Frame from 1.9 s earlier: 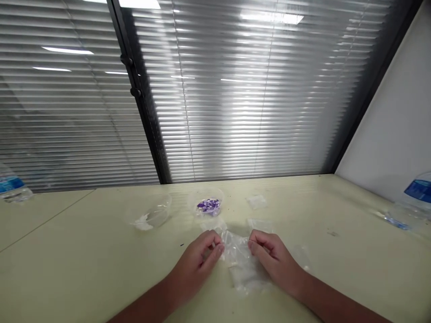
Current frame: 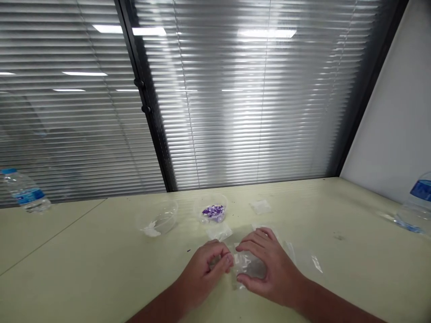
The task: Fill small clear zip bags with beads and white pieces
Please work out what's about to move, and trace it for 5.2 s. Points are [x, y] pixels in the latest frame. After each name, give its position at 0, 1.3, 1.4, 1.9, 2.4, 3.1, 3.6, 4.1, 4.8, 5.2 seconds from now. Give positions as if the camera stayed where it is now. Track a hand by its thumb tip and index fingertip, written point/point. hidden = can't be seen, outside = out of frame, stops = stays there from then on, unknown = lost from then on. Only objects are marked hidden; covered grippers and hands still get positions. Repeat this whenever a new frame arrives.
clear plastic bowl: [158, 219] [158, 219] [158, 219] [158, 219] [158, 219] [182, 253] [153, 255] [150, 206] [162, 211] [162, 211]
pile of small white pieces: [150, 230] [150, 230] [150, 230] [150, 230] [150, 230] [172, 279] [168, 289] [167, 285] stops
small clear zip bag: [246, 263] [250, 260] [251, 260] [251, 260] [250, 263] [248, 261] [249, 263] [251, 264] [253, 270] [258, 288]
stack of clear zip bags: [244, 283] hidden hidden hidden hidden hidden hidden hidden [269, 240] [264, 239]
left hand: [231, 256]/[227, 272] [188, 261]/[195, 251] [183, 266]/[191, 255] unknown
right hand: [240, 282]/[237, 255] [245, 280]/[239, 250] [245, 280]/[239, 251] [243, 277]/[239, 250] [243, 278]/[237, 251] [242, 280]/[237, 252] [243, 279]/[237, 252] [245, 280]/[238, 254] [245, 289]/[236, 256] [248, 315]/[240, 282]

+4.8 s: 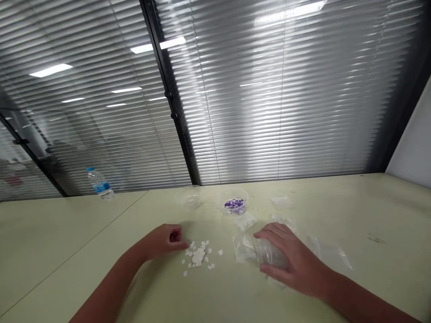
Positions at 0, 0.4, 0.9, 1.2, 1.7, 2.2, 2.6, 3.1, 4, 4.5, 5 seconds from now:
small clear zip bag: [271, 254] [275, 270] [273, 277] [276, 259] [275, 260] [272, 265] [279, 246] [255, 258] [244, 236] [228, 237] [228, 241]
stack of clear zip bags: [286, 229] [284, 228] [298, 234] stops
left hand: [187, 245]/[173, 243] [205, 257]/[203, 249] [201, 237]/[202, 248] [199, 257]/[201, 247] [198, 248]/[201, 243] [201, 245]/[199, 247] [199, 241]/[200, 246] [217, 255]/[217, 244] [221, 243]/[220, 248] [215, 232]/[215, 244] [212, 233]/[212, 240]
right hand: [262, 268]/[255, 241] [265, 289]/[258, 263] [263, 299]/[253, 268] [264, 269]/[261, 253] [264, 270]/[260, 255] [264, 285]/[257, 259] [269, 256]/[262, 233] [250, 276]/[243, 241] [237, 251]/[233, 225] [221, 249]/[217, 225] [224, 259]/[219, 233]

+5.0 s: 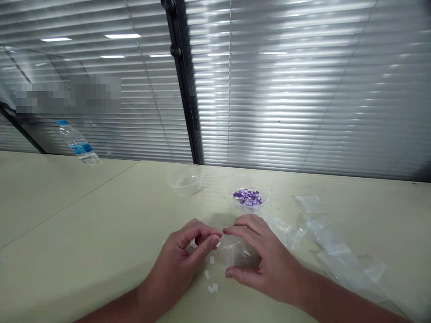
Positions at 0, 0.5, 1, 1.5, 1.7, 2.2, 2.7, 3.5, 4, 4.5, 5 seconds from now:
small clear zip bag: [238, 251] [245, 248] [238, 256] [244, 245] [253, 232] [249, 239] [242, 243] [226, 227] [217, 213] stops
small clear zip bag: hidden hidden hidden hidden hidden hidden hidden [256, 223] [251, 231] [251, 232] [249, 242]
left hand: [216, 237]/[214, 244] [205, 231]/[206, 225] [220, 242]/[217, 228] [211, 257]/[217, 252] [217, 287]/[230, 270] [224, 293]/[240, 253] [219, 274]/[227, 272] [216, 259]/[227, 232] [214, 265]/[228, 245] [187, 250]/[199, 245] [202, 241]/[200, 247]
right hand: [230, 278]/[225, 237] [231, 268]/[228, 230] [225, 281]/[222, 239] [233, 263]/[230, 229] [243, 240]/[241, 215] [237, 255]/[235, 222] [233, 257]/[232, 218] [267, 230]/[253, 219] [253, 247]/[241, 222] [246, 245]/[242, 222] [239, 261]/[235, 224]

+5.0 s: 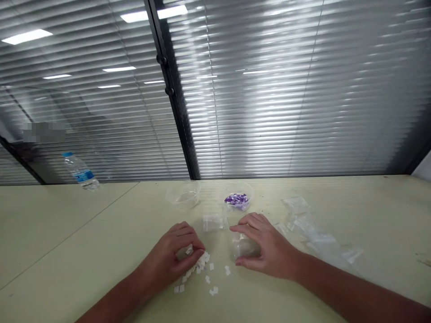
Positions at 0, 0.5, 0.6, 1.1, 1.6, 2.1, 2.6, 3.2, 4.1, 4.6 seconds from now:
small clear zip bag: [245, 246] [241, 246] [241, 248] [238, 254] [238, 257] [238, 253] [239, 253] [238, 249] [243, 225] [243, 225]
small clear zip bag: hidden [278, 236] [278, 236] [278, 236] [278, 236] [278, 236] [278, 236] [278, 236] [266, 231] [278, 238]
left hand: [203, 249]/[201, 255] [211, 246]/[206, 251] [209, 243]/[204, 249] [213, 247]/[216, 257] [219, 251]/[218, 263] [216, 259]/[231, 259] [215, 268]/[231, 246] [210, 257]/[225, 248] [216, 282]/[226, 271] [217, 275]/[224, 271]
right hand: [238, 264]/[231, 230] [229, 269]/[226, 235] [229, 272]/[228, 239] [228, 277]/[227, 242] [226, 281]/[225, 247] [227, 276]/[224, 241] [228, 271]/[224, 240] [230, 268]/[227, 235] [267, 239]/[262, 228] [283, 256]/[277, 234]

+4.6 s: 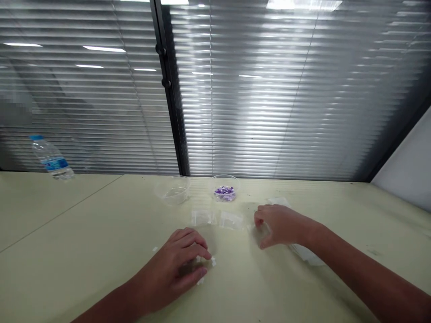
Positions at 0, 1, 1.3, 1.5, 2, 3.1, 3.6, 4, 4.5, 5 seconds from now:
small clear zip bag: [261, 233] [253, 256] [256, 289] [248, 298] [258, 295] [212, 244] [211, 264] [215, 266] [215, 262] [214, 265]
left hand: [203, 267]/[209, 263] [203, 274]/[208, 275] [202, 269]/[205, 274] [203, 268]/[205, 274] [203, 267]/[203, 275] [201, 251]/[193, 259] [201, 258]/[199, 268] [203, 262]/[198, 273] [203, 257]/[191, 272] [194, 250]/[192, 258]
right hand: [264, 249]/[260, 230] [260, 263]/[262, 255] [253, 277]/[251, 262] [252, 318]/[243, 281] [262, 307]/[254, 273] [222, 258]/[223, 241] [224, 258]/[221, 263] [208, 298]/[207, 249] [207, 288]/[206, 245] [210, 284]/[210, 255]

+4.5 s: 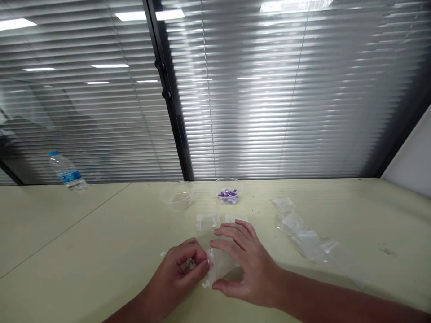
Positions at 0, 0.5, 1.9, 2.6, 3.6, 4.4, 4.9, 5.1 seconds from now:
small clear zip bag: [221, 265] [220, 268] [226, 262] [226, 262] [249, 219] [259, 227] stops
small clear zip bag: hidden hidden hidden hidden hidden [307, 233] [326, 238] [270, 233]
left hand: [209, 260]/[198, 275] [200, 254]/[198, 262] [191, 235]/[188, 246] [208, 251]/[208, 269] [206, 255]/[198, 267] [204, 251]/[195, 262] [203, 251]/[197, 261] [214, 273]/[212, 281]
right hand: [214, 291]/[211, 248] [217, 287]/[215, 258] [219, 285]/[215, 251] [217, 283]/[216, 252] [242, 227]/[244, 209] [300, 241]/[295, 226] [318, 210]/[314, 212] [284, 228]/[284, 236]

